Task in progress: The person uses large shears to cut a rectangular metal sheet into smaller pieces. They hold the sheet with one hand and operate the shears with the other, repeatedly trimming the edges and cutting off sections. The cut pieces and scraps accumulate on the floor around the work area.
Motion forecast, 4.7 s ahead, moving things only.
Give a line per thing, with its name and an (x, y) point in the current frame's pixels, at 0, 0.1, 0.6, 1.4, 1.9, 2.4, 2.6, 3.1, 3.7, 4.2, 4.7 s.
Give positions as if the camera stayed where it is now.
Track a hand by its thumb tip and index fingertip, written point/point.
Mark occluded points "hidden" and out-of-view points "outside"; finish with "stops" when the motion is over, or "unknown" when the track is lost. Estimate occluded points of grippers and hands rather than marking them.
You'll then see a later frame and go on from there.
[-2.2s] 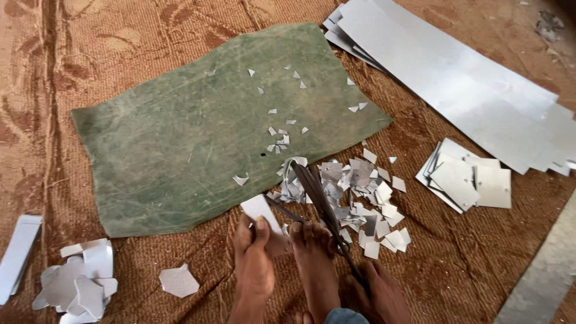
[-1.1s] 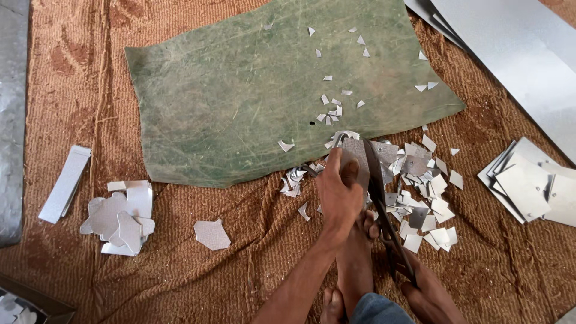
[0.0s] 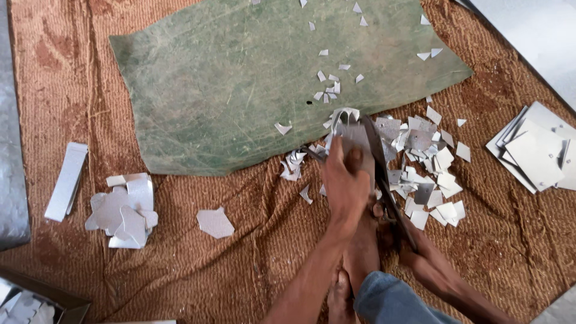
small silver metal piece: (358, 147) (359, 154) (359, 161) (359, 176) (349, 162) (345, 156) (342, 145) (332, 136) (337, 132) (343, 137) (345, 146)
left hand: (354, 164)/(348, 142) (354, 170)/(353, 154) (358, 167)/(362, 165) (358, 173)/(359, 167) (352, 167)/(350, 148) (343, 158)/(346, 150) (344, 140)/(340, 127) (345, 142)/(326, 134) (347, 145)/(339, 139) (350, 151)/(348, 149) (356, 156)/(352, 155)
right hand: (405, 257)/(391, 220) (405, 259)/(388, 217) (404, 256)/(389, 220) (396, 254)/(391, 214) (397, 243)/(388, 234) (399, 249)/(393, 216) (399, 249)/(384, 223) (396, 249)/(388, 221) (395, 247)/(384, 219) (401, 267)/(390, 218) (398, 260)/(388, 220)

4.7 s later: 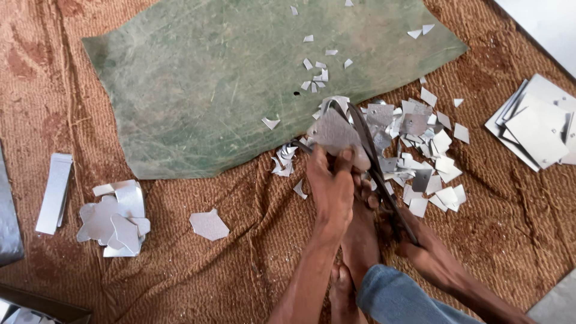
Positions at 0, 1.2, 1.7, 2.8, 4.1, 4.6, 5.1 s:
small silver metal piece: (337, 137) (345, 134) (345, 139) (357, 160) (344, 141) (329, 134) (332, 142)
left hand: (349, 147)/(345, 146) (348, 135)/(336, 127) (354, 151)/(351, 151) (358, 164)/(358, 171) (337, 149)/(338, 138) (330, 125)/(311, 118) (337, 139)/(337, 144)
right hand: (399, 248)/(387, 208) (396, 239)/(392, 224) (401, 249)/(394, 200) (402, 250)/(386, 203) (406, 240)/(389, 199) (395, 232)/(388, 213) (399, 248)/(395, 205)

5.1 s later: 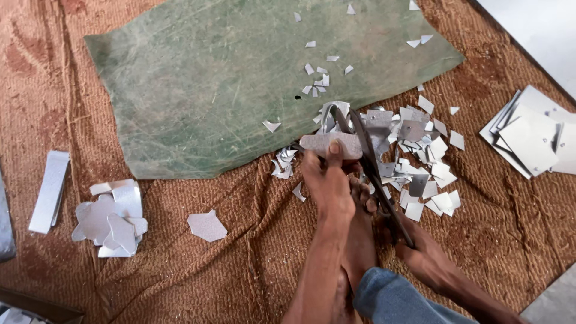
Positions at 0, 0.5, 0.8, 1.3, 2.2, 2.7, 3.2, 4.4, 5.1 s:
large dark metal shears: (375, 177) (372, 175) (375, 176) (375, 177) (374, 174) (380, 191) (380, 191) (380, 191) (377, 179)
small silver metal piece: (331, 146) (337, 127) (341, 137) (344, 151) (335, 165) (104, 247) (107, 240) stops
small silver metal plate: (528, 143) (528, 143) (528, 143) (528, 143) (528, 143) hidden hidden (353, 187) (326, 145)
left hand: (337, 143)/(337, 148) (344, 128)/(337, 136) (346, 137)/(342, 137) (350, 146)/(346, 151) (340, 162)/(338, 163) (137, 230)/(114, 222) (130, 225)/(90, 207) (363, 189)/(334, 160) (335, 155)/(326, 136)
right hand: (395, 252)/(391, 210) (389, 241)/(382, 232) (394, 251)/(381, 217) (390, 254)/(389, 203) (380, 221)/(383, 206) (352, 196)/(345, 177) (522, 159)/(547, 121) (416, 173)/(422, 152) (395, 225)/(394, 212)

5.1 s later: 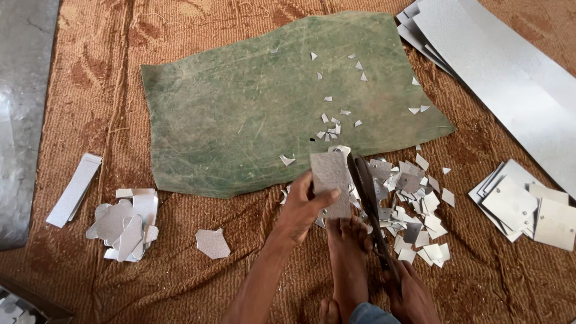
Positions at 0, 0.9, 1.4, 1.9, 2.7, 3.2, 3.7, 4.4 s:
small silver metal plate: (330, 183) (349, 185) (347, 190) (352, 197) (337, 174) (333, 176) (334, 176) (341, 172)
left hand: (338, 191)/(332, 174) (347, 194)/(349, 150) (351, 196)/(348, 154) (352, 202)/(346, 156) (344, 174)/(337, 122) (343, 179)/(337, 180) (344, 178)/(336, 174) (352, 181)/(344, 184)
right hand: (387, 270)/(387, 258) (403, 300)/(388, 260) (390, 280)/(378, 272) (393, 287)/(380, 263) (387, 276)/(378, 273) (393, 288)/(380, 250) (387, 286)/(378, 270) (397, 291)/(382, 260)

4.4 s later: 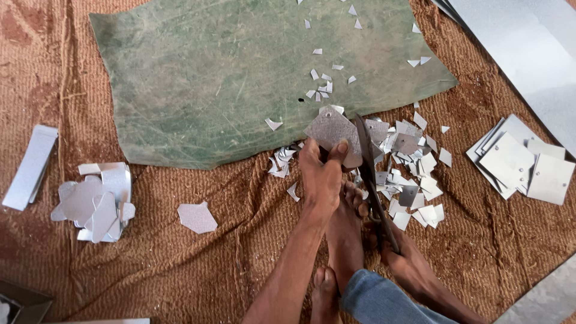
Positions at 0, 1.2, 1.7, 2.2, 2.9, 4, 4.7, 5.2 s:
small silver metal plate: (334, 136) (341, 159) (328, 128) (349, 134) (350, 135) (355, 158) (354, 169) (346, 163)
left hand: (347, 146)/(338, 150) (354, 167)/(344, 164) (329, 135)/(320, 108) (345, 143)/(336, 122) (338, 153)/(337, 123) (354, 166)/(356, 168) (354, 172)/(355, 174) (345, 170)/(345, 161)
right hand: (390, 254)/(376, 224) (376, 237)/(378, 214) (374, 231)/(375, 218) (393, 261)/(383, 220) (386, 242)/(372, 235) (383, 252)/(368, 232) (379, 238)/(366, 227) (378, 254)/(375, 209)

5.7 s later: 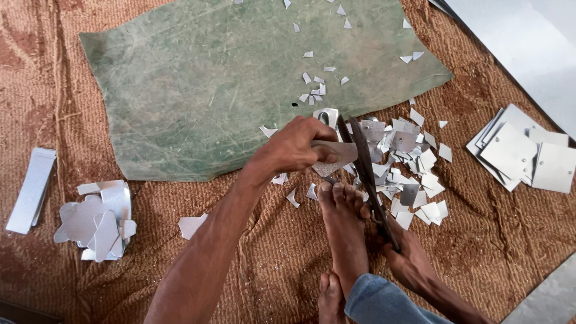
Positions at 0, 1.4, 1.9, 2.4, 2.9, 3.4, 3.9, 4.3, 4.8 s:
small silver metal plate: (334, 156) (170, 210) (101, 225) (101, 227) stops
square metal plate with holes: (553, 167) hidden hidden (552, 159) (571, 185) (432, 241) (301, 150) (335, 118) (342, 123)
left hand: (335, 160)/(332, 153) (162, 219)/(157, 201) (110, 224)/(103, 207) (200, 215)/(172, 191) (274, 220)/(263, 203) (410, 230)/(376, 184) (312, 158)/(279, 137) (337, 127)/(330, 81) (345, 132)/(339, 76)
right hand: (386, 248)/(374, 226) (380, 216)/(382, 202) (362, 188)/(363, 171) (501, 166)/(537, 131) (536, 190)/(550, 152) (405, 208)/(395, 165) (376, 235)/(382, 225) (393, 242)/(389, 221) (411, 271)/(386, 221)

